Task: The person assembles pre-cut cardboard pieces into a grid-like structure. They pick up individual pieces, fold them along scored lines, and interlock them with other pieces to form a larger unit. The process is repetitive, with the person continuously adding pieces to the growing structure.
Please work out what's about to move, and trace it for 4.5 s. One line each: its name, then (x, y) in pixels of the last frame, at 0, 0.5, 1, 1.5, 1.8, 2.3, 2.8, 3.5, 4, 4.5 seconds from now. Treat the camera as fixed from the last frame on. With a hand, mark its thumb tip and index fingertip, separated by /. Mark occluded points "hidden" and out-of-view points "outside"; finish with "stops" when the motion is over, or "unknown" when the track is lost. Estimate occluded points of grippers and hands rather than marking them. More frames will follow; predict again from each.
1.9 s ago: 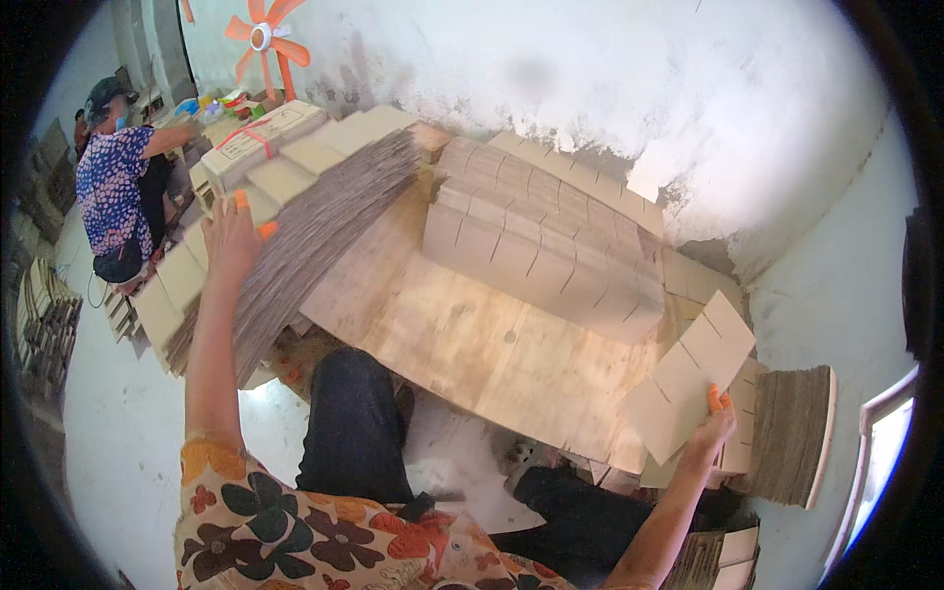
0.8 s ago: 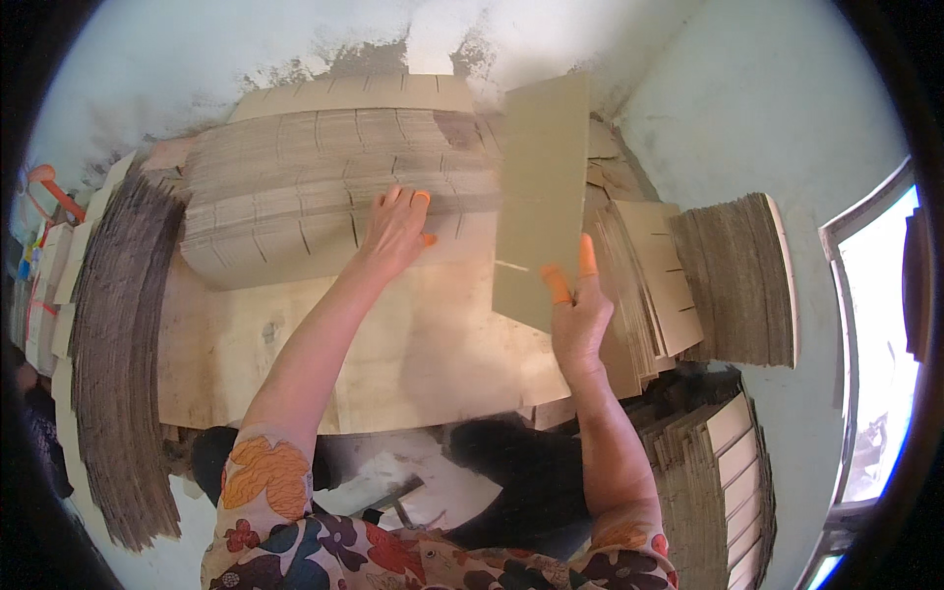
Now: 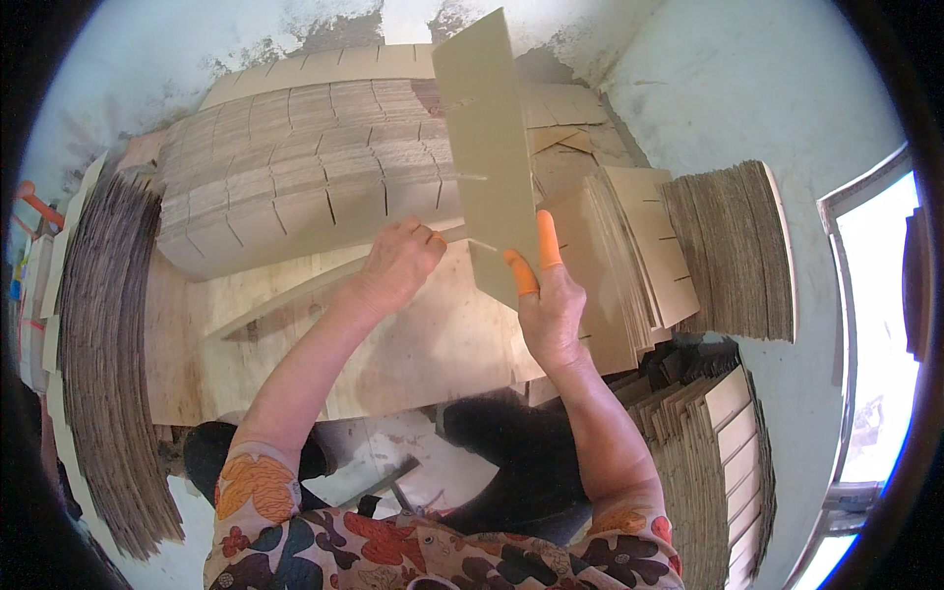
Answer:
short slotted cardboard piece: (487, 155) (475, 172) (454, 184) (473, 165) (469, 165) (471, 179) (461, 189) (468, 195) (473, 196) (478, 206)
long slotted cardboard strip: (336, 280) (362, 325) (365, 338) (410, 303) (411, 309) (404, 328) (397, 344) (406, 354) (415, 363) (413, 372)
long slotted cardboard strip: (310, 218) (310, 218) (310, 218) (307, 222) (304, 233) (318, 245) (387, 283) (398, 291) stops
long slotted cardboard strip: hidden hidden hidden hidden hidden (288, 222) (288, 222) (299, 229) (302, 225) (327, 225)
left hand: (421, 255)/(428, 247) (457, 301)/(464, 287) (455, 312)/(447, 287) (395, 196)/(393, 178) (395, 199)/(397, 195) (422, 215)/(425, 212) (398, 195)/(387, 164) (390, 191)/(391, 190) (399, 182)/(405, 175) (412, 181)/(417, 177)
right hand: (516, 260)/(549, 211) (503, 283)/(517, 224) (498, 298)/(502, 237) (508, 295)/(516, 232) (505, 293)/(513, 233) (506, 297)/(508, 237) (509, 317)/(507, 264) (522, 329)/(520, 279) (522, 332)/(522, 288) (524, 331)/(523, 275)

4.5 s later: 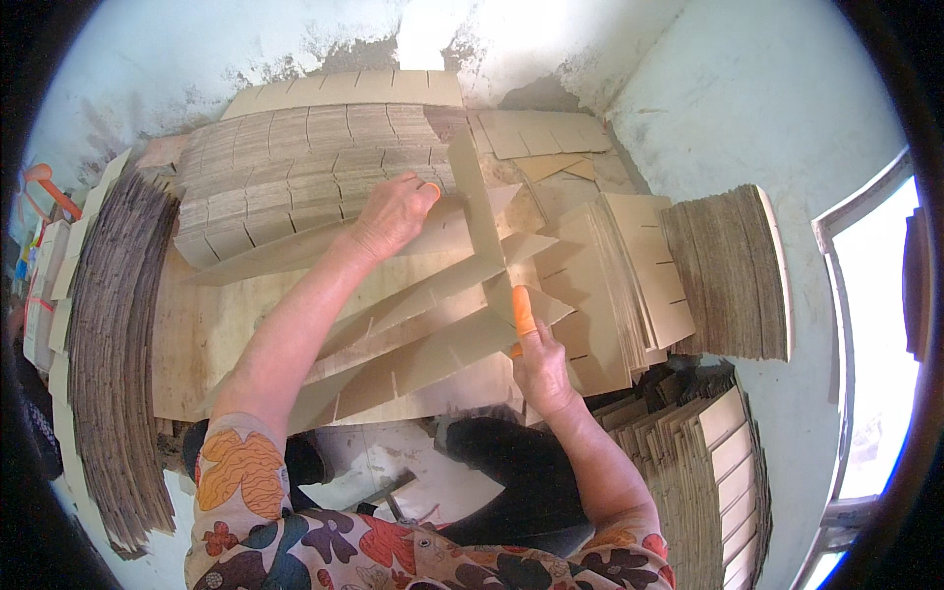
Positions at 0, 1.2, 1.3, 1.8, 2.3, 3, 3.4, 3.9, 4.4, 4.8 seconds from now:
short slotted cardboard piece: (484, 227) (516, 368) (511, 360) (519, 407) stops
long slotted cardboard strip: (417, 361) (402, 386) (394, 385) (394, 402) (385, 392) (377, 397) stops
long slotted cardboard strip: (406, 305) (379, 334) (377, 330) (360, 330) (360, 330) (360, 330) (360, 330) (360, 330) (356, 333) (363, 327)
long slotted cardboard strip: (342, 239) (332, 297) stops
short slotted cardboard piece: hidden (595, 291) (595, 291) (590, 297) (594, 283) (494, 311) (481, 324) (469, 315) (464, 316) (462, 327)
left hand: (424, 202)/(429, 198) (425, 270)/(425, 259) (420, 276)/(417, 257) (370, 400)/(360, 365) (369, 399)/(358, 373) (389, 399)/(385, 379) (388, 392)/(384, 381) (386, 393)/(382, 381) (382, 343)/(377, 323) (375, 332)/(376, 328)
right hand: (523, 347)/(523, 294) (552, 355)/(529, 314) (545, 355)/(526, 323) (607, 337)/(632, 313) (630, 309)/(640, 312) (560, 349)/(569, 311) (537, 357)/(540, 316) (533, 361)/(531, 328) (534, 364)/(529, 331) (528, 370)/(520, 338)

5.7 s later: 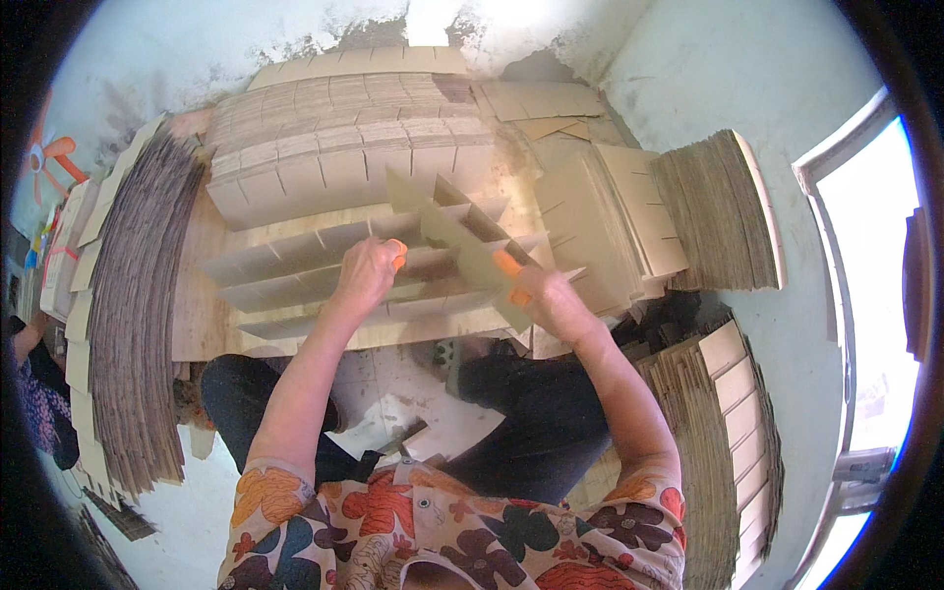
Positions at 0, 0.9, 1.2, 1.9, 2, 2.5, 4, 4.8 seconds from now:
short slotted cardboard piece: (584, 229) (585, 218) (573, 178) (416, 236) (416, 234) (412, 235) (403, 264) (403, 264)
short slotted cardboard piece: hidden hidden hidden (577, 238) (577, 238) (577, 238) (581, 220) (451, 196)
left hand: (401, 260)/(400, 249) (364, 309)/(357, 283) (389, 324)/(383, 299) (397, 314)/(400, 301) (397, 312)/(400, 301) (398, 315)/(401, 304) (397, 323)/(393, 292) (354, 322)/(351, 306)
right hand: (513, 300)/(501, 262) (615, 252)/(633, 242) (591, 227)/(615, 194) (468, 275)/(457, 223) (467, 274)/(456, 226) (468, 276)/(455, 227) (595, 250)/(608, 224) (511, 251)/(530, 189)

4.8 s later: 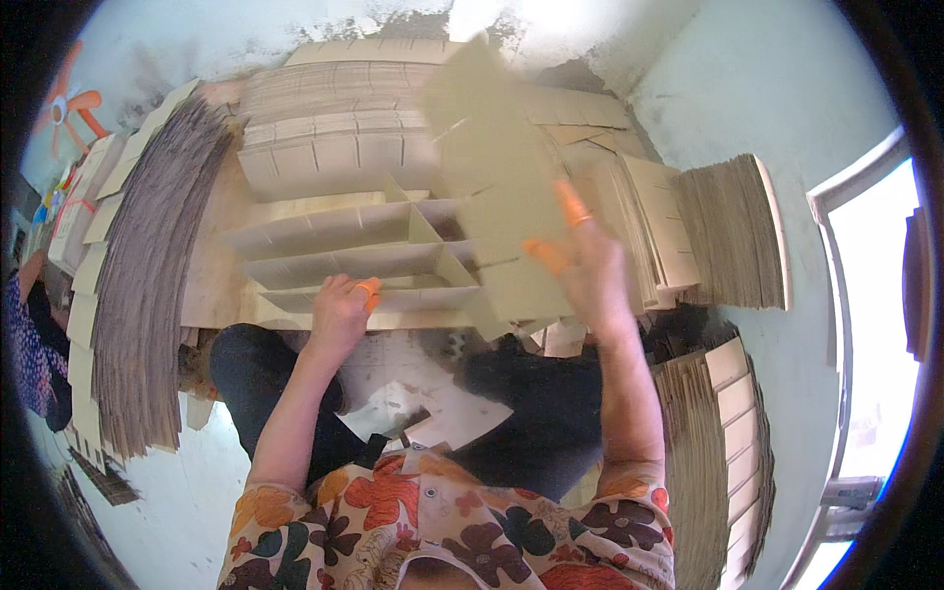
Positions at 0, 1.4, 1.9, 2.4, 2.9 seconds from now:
long slotted cardboard strip: (406, 299) (405, 304) (404, 305) (415, 306) (439, 301)
short slotted cardboard piece: (499, 184) (399, 221) (401, 232) (399, 249) (402, 264)
right hand: (545, 245)/(568, 188) (445, 269)/(434, 221) (445, 273)/(429, 225) (435, 277)/(427, 268) (608, 252)/(618, 238)

